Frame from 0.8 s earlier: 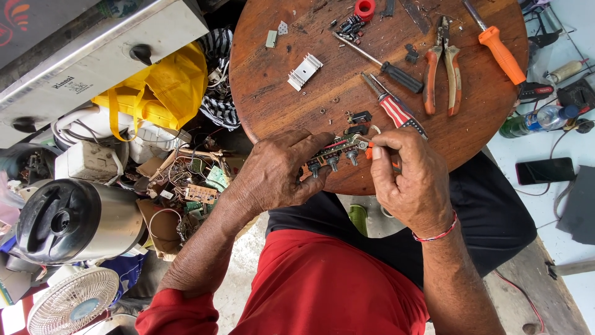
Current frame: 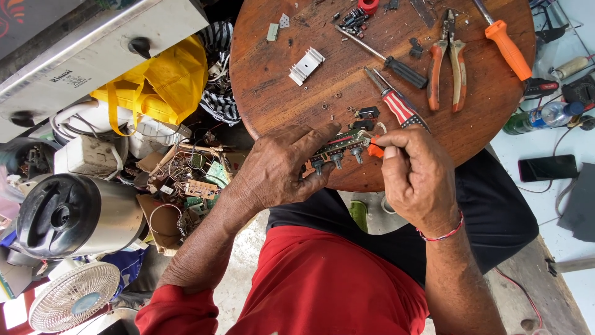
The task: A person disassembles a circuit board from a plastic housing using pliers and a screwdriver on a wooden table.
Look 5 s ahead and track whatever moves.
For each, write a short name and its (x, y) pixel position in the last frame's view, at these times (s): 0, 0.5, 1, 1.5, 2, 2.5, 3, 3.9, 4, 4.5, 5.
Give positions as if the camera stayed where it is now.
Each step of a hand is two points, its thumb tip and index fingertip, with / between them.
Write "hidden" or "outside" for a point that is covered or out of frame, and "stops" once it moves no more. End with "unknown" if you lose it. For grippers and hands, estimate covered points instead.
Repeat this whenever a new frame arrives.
circuit board with potentiometers: (335, 149) (329, 147) (351, 260) (336, 131) (341, 133) (335, 138) (339, 149) (339, 153) (339, 155) (340, 167) (342, 181)
left hand: (334, 165)/(336, 128) (330, 168)/(333, 133) (354, 270)/(349, 224) (346, 155)/(351, 126) (333, 135)/(342, 108) (342, 142)/(352, 128) (344, 178)/(323, 131) (344, 167)/(330, 134) (348, 169)/(329, 135) (346, 184)/(327, 152) (341, 190)/(336, 156)
right hand: (392, 143)/(379, 140) (369, 156)/(369, 153) (430, 245)/(456, 215) (342, 183)/(351, 152) (342, 171)/(350, 143) (366, 174)/(368, 152) (377, 159)/(375, 149) (377, 159)/(381, 152) (377, 158)/(381, 153) (374, 162)/(383, 153) (382, 167)/(380, 167)

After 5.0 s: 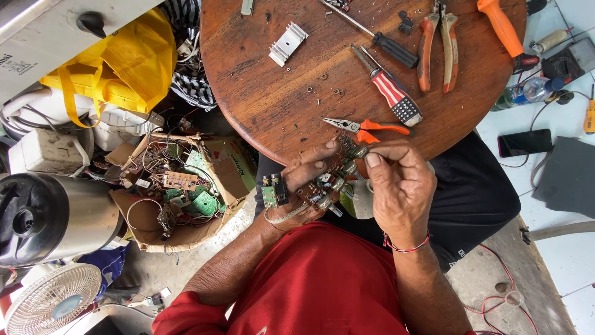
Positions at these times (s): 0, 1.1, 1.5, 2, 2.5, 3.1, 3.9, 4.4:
circuit board with potentiometers: (332, 173) (336, 178) (344, 182) (344, 182) (345, 182) (321, 169) stops
left hand: (331, 183)/(324, 146) (339, 173)/(341, 152) (328, 173)/(342, 161) (337, 185)/(346, 185) (341, 187)/(350, 183) (320, 168)/(328, 141) (324, 195)/(312, 144) (326, 194)/(305, 151)
right hand: (373, 156)/(371, 156) (368, 163)/(363, 158) (371, 165)/(364, 158) (371, 163)/(364, 157) (372, 166)/(365, 157) (367, 156)/(358, 161) (367, 159)/(363, 157) (345, 177)/(352, 165)

